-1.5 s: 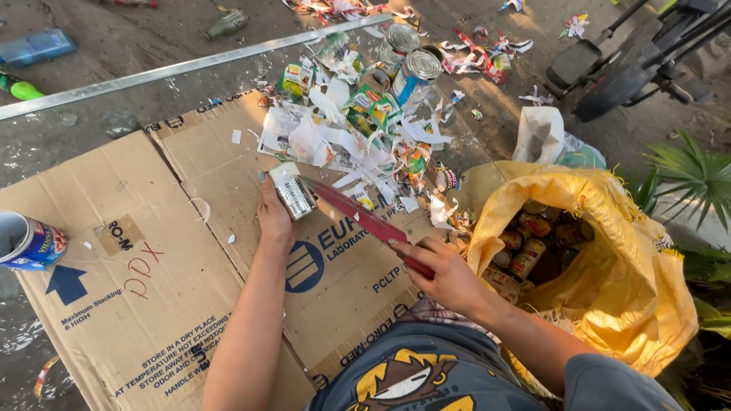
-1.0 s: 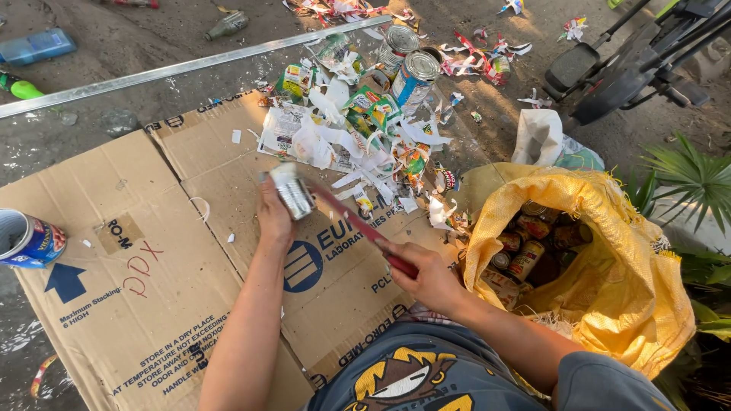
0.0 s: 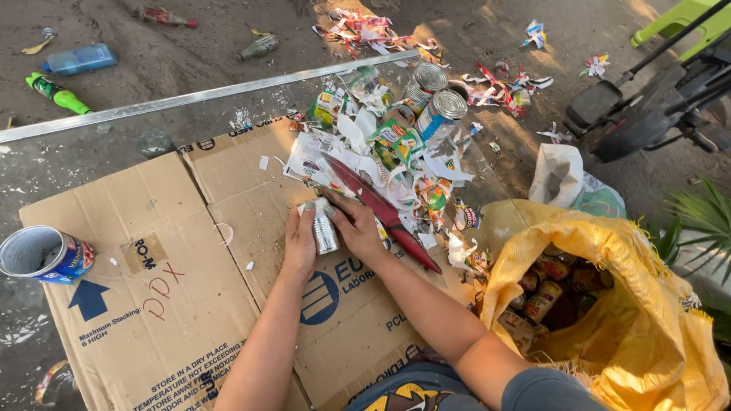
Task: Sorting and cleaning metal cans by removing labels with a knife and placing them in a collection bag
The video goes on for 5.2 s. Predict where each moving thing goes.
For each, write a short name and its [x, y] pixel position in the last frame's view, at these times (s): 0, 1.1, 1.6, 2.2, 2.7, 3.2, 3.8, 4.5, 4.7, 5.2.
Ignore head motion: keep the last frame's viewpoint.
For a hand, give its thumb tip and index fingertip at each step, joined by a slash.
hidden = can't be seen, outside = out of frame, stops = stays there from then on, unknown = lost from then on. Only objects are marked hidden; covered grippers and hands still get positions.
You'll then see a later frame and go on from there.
white paper label strip: hidden hidden hidden [325, 205] [323, 205] [351, 198] [353, 206] [353, 209] [351, 215] [353, 220]
left hand: [311, 205]/[316, 201] [317, 207]/[324, 199] [315, 205]/[324, 198] [316, 196]/[321, 188] [316, 206]/[316, 201] [308, 209]/[318, 204] [322, 209]/[324, 201] [327, 210]/[325, 205] stops
right hand: [329, 210]/[324, 193] [335, 217]/[331, 199] [337, 213]/[328, 195] [337, 208]/[338, 194] [331, 212]/[339, 205] [360, 197]/[352, 198] [347, 204]/[345, 201] [351, 202]/[347, 202] [340, 206]/[338, 197] [349, 200]/[341, 201]

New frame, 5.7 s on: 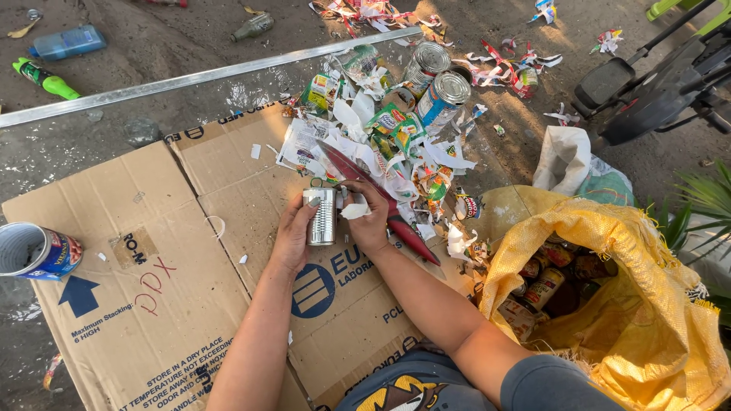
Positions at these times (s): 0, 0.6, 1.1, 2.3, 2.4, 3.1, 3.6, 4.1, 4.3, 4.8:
small silver tin can: [321, 217] [319, 215] [319, 211] [320, 208] [319, 207] [323, 208] [311, 218] [308, 221] [308, 224] [322, 219]
red kitchen knife: [382, 201] [382, 201] [382, 201] [382, 201] [382, 201] [382, 201] [367, 182] [373, 197] [403, 197] [343, 189]
white paper label strip: [354, 210] [350, 195] [353, 194] [358, 206] [358, 209] [347, 199] [351, 206] [356, 210] [361, 216] hidden
left hand: [316, 198]/[319, 196] [335, 210]/[314, 185] [319, 200]/[311, 188] [325, 199]/[307, 177] [317, 194]/[306, 177] [317, 194]/[310, 172] [314, 202]/[312, 183] [318, 211]/[307, 185] [320, 215]/[305, 186] [307, 198]/[318, 191]
right hand: [348, 192]/[344, 185] [338, 195]/[339, 190] [342, 190]/[343, 188] [354, 194]/[347, 199] [359, 195]/[353, 204] [329, 203]/[334, 171] [375, 197]/[375, 174] [398, 241]/[397, 199] [402, 218]/[405, 196] [362, 207]/[355, 177]

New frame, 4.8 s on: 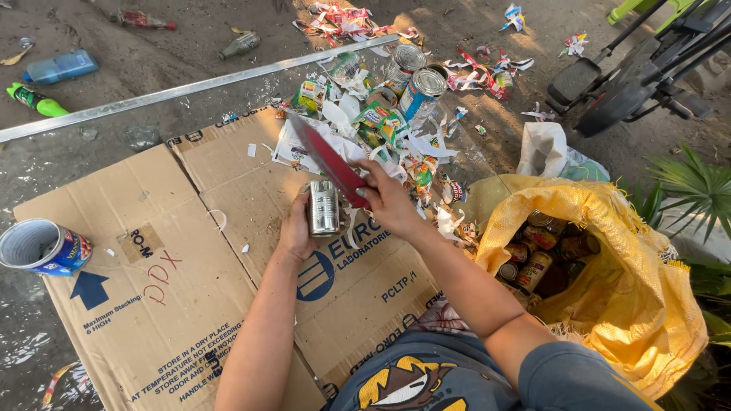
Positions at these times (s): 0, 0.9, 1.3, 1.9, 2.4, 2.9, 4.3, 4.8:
red kitchen knife: [343, 175] [327, 175] [327, 173] [326, 169] [325, 168] [322, 177] [327, 195] [331, 181]
left hand: [309, 189]/[318, 184] [306, 190]/[316, 198] [307, 189]/[317, 195] [311, 189]/[309, 186] [311, 190]/[314, 185] [306, 190]/[311, 178] [304, 186]/[319, 180] [306, 191]/[310, 178]
right hand: [361, 192]/[353, 164] [317, 216]/[314, 181] [330, 193]/[317, 182] [337, 192]/[323, 178] [333, 196]/[321, 177] [335, 198]/[317, 186] [339, 204]/[320, 208] [343, 197]/[324, 191]

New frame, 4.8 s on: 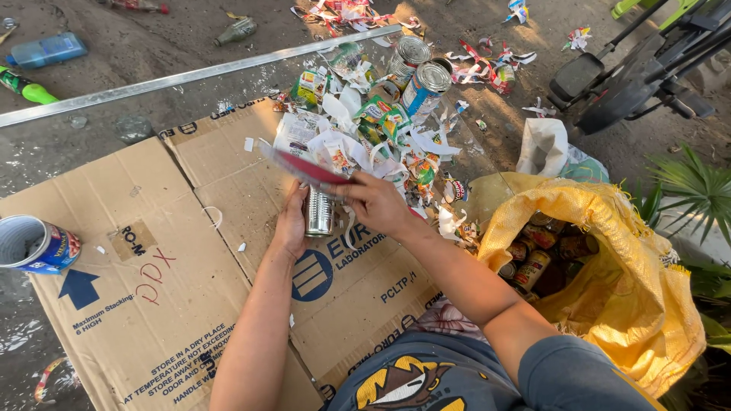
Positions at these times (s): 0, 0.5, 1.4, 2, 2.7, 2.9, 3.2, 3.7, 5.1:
small silver tin can: [320, 210] [317, 202] [324, 190] [335, 198] stops
red kitchen knife: [333, 179] [366, 186] [368, 195] [364, 176] [343, 176] [334, 182] [337, 182] [331, 188] [337, 180]
left hand: [307, 188]/[311, 175] [305, 185]/[313, 174] [313, 195]/[297, 171] [307, 189]/[321, 187] [320, 195]/[321, 175] [316, 194]/[316, 178] [316, 195]/[316, 178] [308, 195]/[311, 182] [318, 195]/[320, 179]
right hand: [346, 196]/[326, 189] [356, 180]/[362, 167] [370, 175]/[360, 173] [357, 181]/[362, 157] [351, 187]/[345, 163] [344, 196]/[338, 168] [344, 196]/[340, 169] [341, 203]/[335, 178] [348, 196]/[339, 173]

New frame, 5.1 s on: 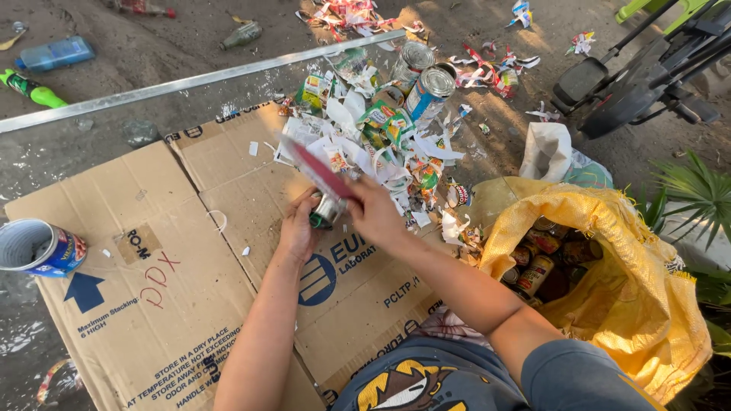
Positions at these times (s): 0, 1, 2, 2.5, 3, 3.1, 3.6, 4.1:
small silver tin can: [329, 205] [327, 201] [329, 199] [328, 199] [326, 198] [326, 199] [307, 192] [321, 196]
red kitchen knife: [336, 185] [366, 201] [348, 211] [349, 197] [357, 194] [352, 211] [353, 183] [359, 190]
left hand: [317, 200]/[319, 184] [314, 197]/[317, 177] [311, 200]/[313, 178] [311, 198]/[311, 178] [310, 199]/[311, 178] [309, 200]/[310, 178] [280, 189]/[298, 167] [296, 195]/[315, 168]
right hand: [346, 201]/[338, 179] [361, 197]/[358, 183] [358, 224]/[335, 198] [360, 213]/[340, 181] [360, 201]/[348, 167] [354, 220]/[328, 191] [363, 199]/[356, 171] [339, 195]/[336, 173]

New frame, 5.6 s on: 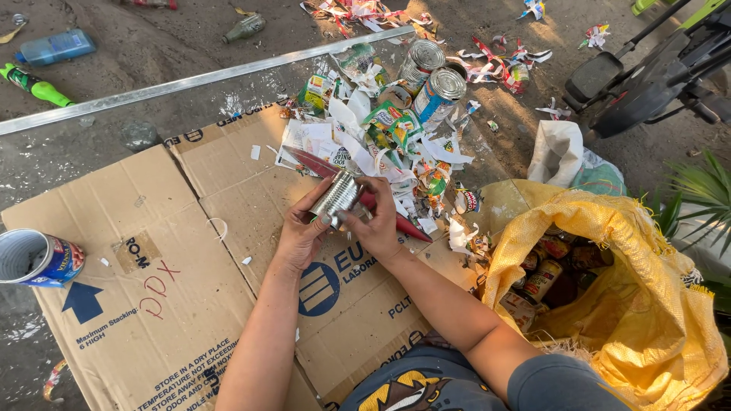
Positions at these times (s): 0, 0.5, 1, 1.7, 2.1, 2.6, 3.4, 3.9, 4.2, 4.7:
small silver tin can: [335, 200] [336, 201] [336, 206] [337, 216] [339, 272] [303, 375] hidden hidden hidden hidden
left hand: [331, 215]/[326, 181] [336, 217]/[329, 182] [319, 211]/[329, 182] [303, 197]/[300, 201] [334, 293]/[318, 267] [307, 410]/[297, 365] outside [482, 287]/[429, 245] [583, 330]/[572, 315] [585, 237]/[548, 228]
right hand: [337, 210]/[356, 178] [338, 207]/[352, 176] [352, 209]/[358, 185] [349, 230]/[358, 199] [358, 283]/[344, 247] [323, 372]/[297, 336] [292, 347]/[263, 309] [498, 310]/[480, 276] [577, 311]/[571, 318] [568, 259]/[567, 263]

